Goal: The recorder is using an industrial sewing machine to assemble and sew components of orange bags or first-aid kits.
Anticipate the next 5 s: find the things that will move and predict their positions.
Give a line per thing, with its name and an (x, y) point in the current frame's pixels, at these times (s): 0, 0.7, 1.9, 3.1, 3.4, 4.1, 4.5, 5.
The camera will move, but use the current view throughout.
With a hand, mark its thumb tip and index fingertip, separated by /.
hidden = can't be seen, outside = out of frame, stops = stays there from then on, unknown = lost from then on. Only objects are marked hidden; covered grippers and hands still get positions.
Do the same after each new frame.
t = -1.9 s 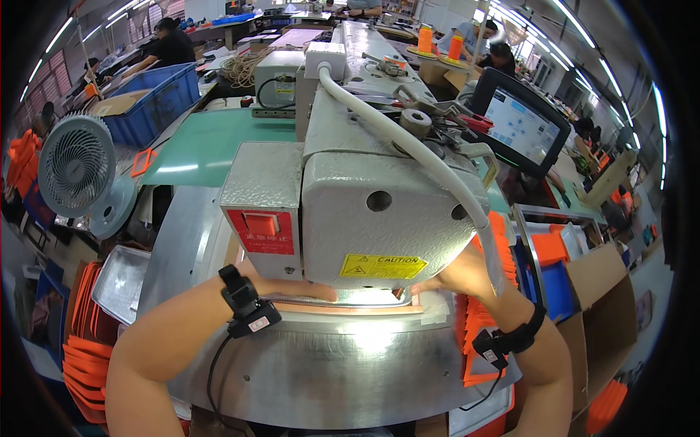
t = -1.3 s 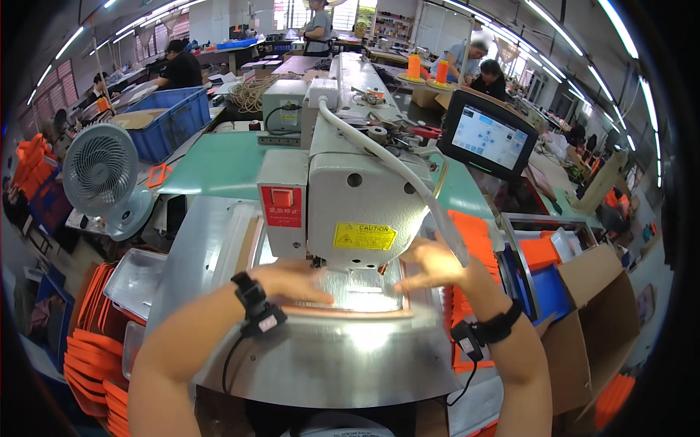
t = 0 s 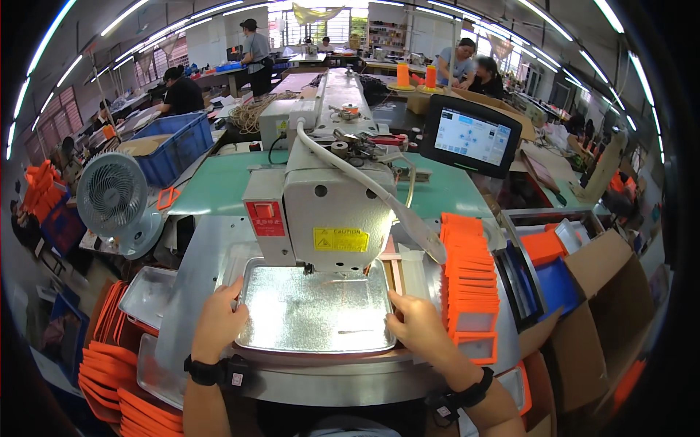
orange case shell with silver lining: (315, 309) (322, 307) (324, 313) (321, 310) (316, 309) (304, 302) (271, 291) (229, 292)
red-handled thread snips: (385, 140) (378, 134) (377, 356) (364, 336) (338, 398) (367, 327) (343, 332) (307, 345)
left hand: (242, 308)/(241, 278) (307, 358)/(310, 348) (309, 327)/(301, 320) (304, 328)/(298, 321) (301, 330)/(294, 322) (227, 305)/(225, 298) (194, 296)/(193, 263) (206, 334)/(195, 316)
right hand: (391, 316)/(394, 304) (372, 139)/(365, 131) (376, 346)/(399, 352) (368, 336)/(388, 336) (341, 396)/(356, 389) (386, 326)/(381, 307) (364, 333)/(357, 308) (321, 347)/(305, 322)

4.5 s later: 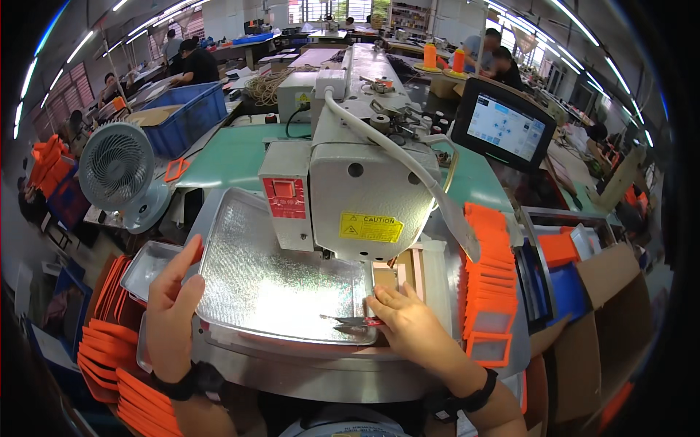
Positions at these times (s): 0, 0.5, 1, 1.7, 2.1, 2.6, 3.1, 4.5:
orange case shell with silver lining: (284, 275) (237, 271) (149, 285) (107, 310) (108, 315) (107, 326) (96, 343) (163, 360)
red-handled thread snips: (357, 322) (318, 336) (315, 296) (337, 310) (336, 325) (330, 330) (328, 331) (403, 280)
left hand: (199, 279)/(200, 242) (210, 318)/(199, 296) (158, 336)/(145, 321) (137, 314)/(147, 293) (155, 294)/(176, 276) (154, 299)/(166, 293) (129, 319)/(133, 317) (143, 363)/(119, 358)
right hand: (378, 325)/(373, 298) (331, 337)/(317, 310) (314, 313)/(304, 289) (331, 326)/(318, 309) (331, 340)/(312, 326) (325, 344)/(310, 331) (322, 344)/(306, 331) (417, 290)/(415, 272)

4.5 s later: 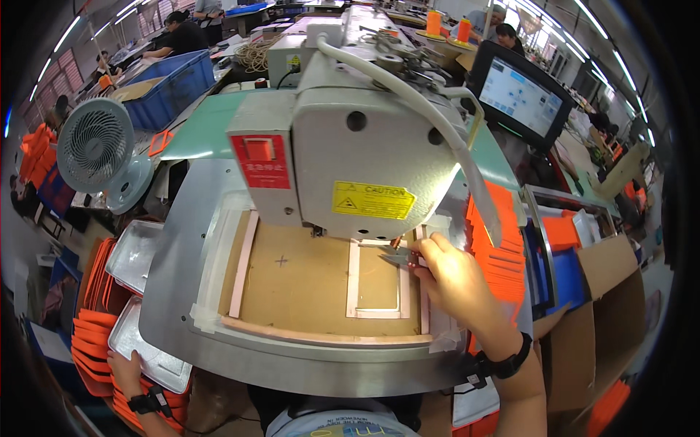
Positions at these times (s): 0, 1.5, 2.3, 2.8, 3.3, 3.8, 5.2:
orange case shell with silver lining: (153, 347) hidden (137, 331) stops
red-handled thread snips: (402, 258) (415, 267) (458, 71) (434, 57) (445, 61) stops
orange-framed clear window patch: (495, 341) (495, 341) (495, 341) (495, 341) (495, 341) (500, 333) (381, 280)
left hand: (133, 352)/(110, 349) (349, 316)/(350, 312) (281, 244)/(292, 241) (349, 318)/(366, 276) (270, 282)/(273, 235) (297, 345)/(317, 303) (353, 318)/(365, 278)
right hand: (419, 271)/(417, 251) (417, 280)/(422, 262) (476, 100)/(467, 72) (446, 78)/(406, 58) (513, 342)/(522, 318) (504, 339)/(519, 322) (393, 290)/(394, 257)

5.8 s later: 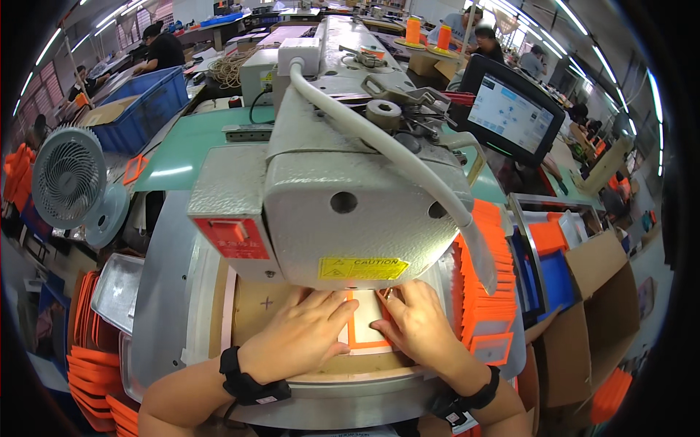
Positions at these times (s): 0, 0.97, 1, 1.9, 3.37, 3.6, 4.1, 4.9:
orange-framed clear window patch: (369, 320) (365, 312) (365, 311) (371, 306) (371, 306) (371, 306) hidden hidden
orange case shell with silver lining: (485, 410) (485, 410) (485, 410) (472, 388) (338, 397) (334, 351) (330, 301) (321, 309)
left hand: (344, 349)/(353, 305) (323, 356)/(355, 340) (325, 355)/(355, 339) unknown
right hand: (376, 326)/(382, 290) (382, 340)/(382, 291) (382, 339)/(382, 289) (472, 416)/(473, 420) (459, 436)/(455, 409) (432, 391)/(435, 375) (421, 335)/(414, 320) (415, 350)/(405, 333)

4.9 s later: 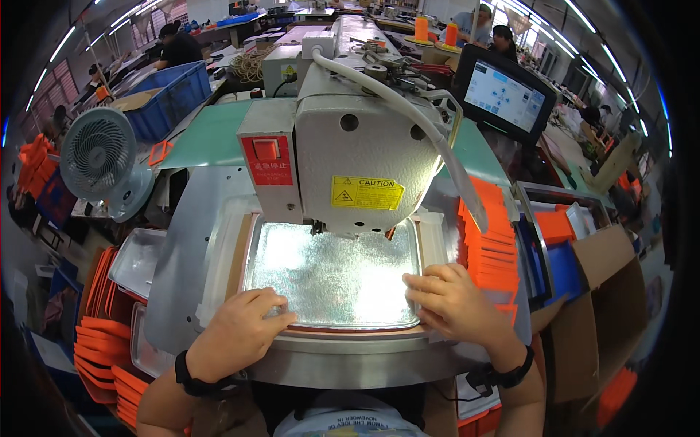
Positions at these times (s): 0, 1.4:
left hand: (281, 326)/(293, 318) (318, 322)/(349, 283)
right hand: (421, 314)/(412, 296) (409, 305)/(397, 272)

